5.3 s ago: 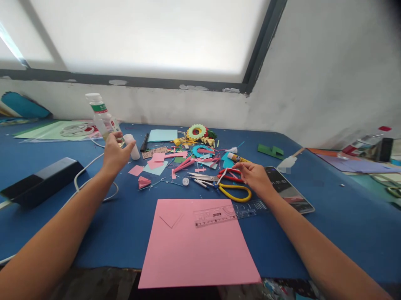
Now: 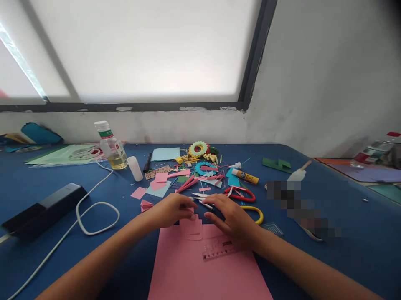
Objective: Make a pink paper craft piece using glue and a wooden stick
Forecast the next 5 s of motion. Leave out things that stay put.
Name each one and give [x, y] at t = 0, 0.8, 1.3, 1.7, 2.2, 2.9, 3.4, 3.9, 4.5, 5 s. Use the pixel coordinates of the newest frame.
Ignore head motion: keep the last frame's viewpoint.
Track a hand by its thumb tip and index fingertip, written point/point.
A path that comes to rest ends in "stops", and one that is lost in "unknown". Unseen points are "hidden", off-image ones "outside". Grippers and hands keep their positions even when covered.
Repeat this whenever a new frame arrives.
small pink paper square: [187, 218] [199, 218] [207, 209] [209, 212] [210, 213] [208, 213] [206, 219] [206, 222] [208, 221] [208, 230]
left hand: [196, 214]/[198, 214] [203, 202]/[203, 207] [210, 213]/[208, 198] [210, 212]/[208, 206] [209, 213]/[208, 209] [209, 213]/[207, 211] [210, 221]/[209, 214] [205, 222]/[211, 212] [201, 216]/[205, 203] [210, 230]/[213, 231]
right hand: [206, 214]/[202, 204] [208, 223]/[200, 218] [210, 211]/[210, 212] [209, 210]/[207, 211] [210, 212]/[206, 211] [211, 212]/[204, 211] [212, 216]/[205, 215] [210, 221]/[205, 221] [213, 214]/[213, 204] [209, 226]/[213, 217]

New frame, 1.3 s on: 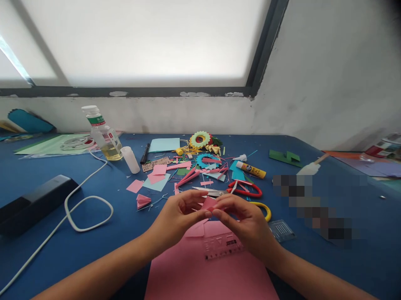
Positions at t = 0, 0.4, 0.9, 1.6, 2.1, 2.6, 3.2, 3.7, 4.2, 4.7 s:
small pink paper square: [209, 204] [211, 208] [211, 209] [209, 209] [208, 214] [207, 218] [209, 217] [209, 226] [202, 211] [206, 217]
left hand: [214, 213]/[211, 195] [213, 212]/[211, 204] [213, 212]/[211, 207] [212, 212]/[210, 210] [213, 221]/[212, 213] [208, 222]/[214, 210] [203, 215]/[208, 200] [213, 232]/[216, 231] [205, 215]/[205, 218] [209, 214]/[214, 223]
right hand: [214, 210]/[214, 211] [213, 209]/[210, 209] [214, 211]/[208, 209] [214, 212]/[207, 209] [215, 215]/[207, 214] [213, 220]/[207, 220] [216, 213]/[217, 202] [212, 227]/[217, 216] [215, 214]/[213, 209] [210, 217]/[209, 221]

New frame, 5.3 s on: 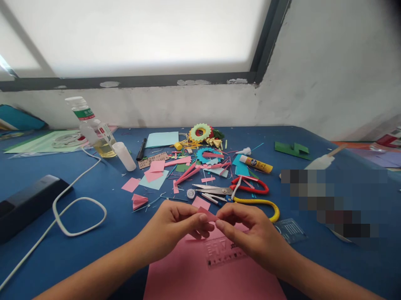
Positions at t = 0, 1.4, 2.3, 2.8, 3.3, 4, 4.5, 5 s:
small pink paper square: [209, 217] [212, 212] [201, 234] [209, 226] [210, 223] [209, 224] [207, 228] [207, 228]
left hand: [210, 216]/[216, 222] [210, 212]/[216, 205] [208, 223]/[205, 207] [217, 238]/[218, 220] [215, 231]/[212, 214] [216, 232]/[213, 216] [219, 236]/[217, 228] [219, 238]/[217, 227]
right hand: [215, 221]/[215, 229] [221, 227]/[214, 223] [213, 242]/[205, 242] [214, 222]/[221, 230] [215, 225]/[219, 224] [213, 225]/[218, 225] [212, 229]/[214, 230] [211, 230]/[212, 231]

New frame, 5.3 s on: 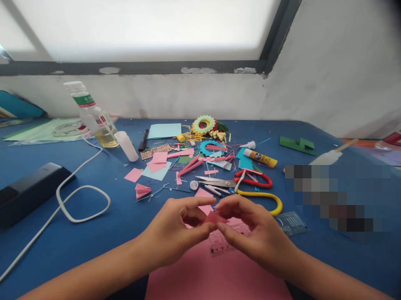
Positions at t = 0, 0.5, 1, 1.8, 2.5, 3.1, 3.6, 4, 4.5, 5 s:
small pink paper square: [214, 218] [215, 222] [210, 208] [209, 217] [214, 218] [212, 216] [214, 214] [211, 222] stops
left hand: [219, 225]/[217, 202] [214, 226]/[222, 210] [211, 216]/[212, 198] [204, 224]/[205, 233] [216, 220]/[216, 222] [213, 213]/[212, 220] [207, 211]/[212, 206] [201, 215]/[204, 219] [201, 214]/[207, 216] [199, 217]/[202, 220]
right hand: [218, 223]/[216, 215] [225, 223]/[225, 213] [234, 197]/[236, 189] [216, 220]/[218, 233] [220, 219]/[214, 224] [216, 214]/[214, 221] [222, 210]/[211, 196] [219, 215]/[210, 213] [216, 216]/[210, 216] [221, 222]/[212, 224]

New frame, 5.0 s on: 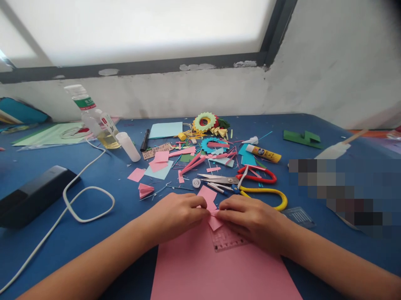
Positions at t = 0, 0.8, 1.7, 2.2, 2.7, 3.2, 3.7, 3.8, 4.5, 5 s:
small pink paper square: [214, 219] [216, 219] [213, 219] [213, 219] [216, 221] [216, 219] [215, 220] [215, 221] [219, 213] [217, 210]
left hand: [203, 215]/[206, 217] [204, 221]/[204, 220] [193, 225]/[202, 221] [196, 221]/[196, 228] [208, 227]/[210, 227] [207, 227]/[212, 229] [196, 210]/[202, 201] [202, 219]/[209, 213] [212, 220]/[214, 224] [211, 228]/[217, 223]
right hand: [224, 219]/[215, 221] [225, 218]/[219, 222] [225, 218]/[218, 223] [227, 219]/[217, 221] [227, 218]/[218, 220] [225, 216]/[218, 217] [228, 216]/[221, 218] [227, 216]/[221, 217] [229, 213]/[223, 218] [221, 207]/[222, 212]

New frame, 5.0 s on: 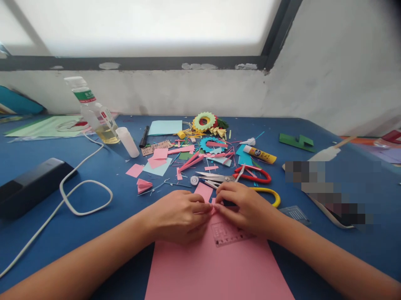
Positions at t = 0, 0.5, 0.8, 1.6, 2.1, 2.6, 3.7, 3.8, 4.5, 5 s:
left hand: [208, 223]/[213, 219] [206, 226]/[217, 219] [207, 226]/[215, 221] [206, 225]/[215, 221] [206, 225]/[214, 223] [203, 229]/[214, 224] [212, 236]/[218, 218] [213, 236]/[216, 218] [206, 231]/[212, 227] [208, 220]/[218, 218]

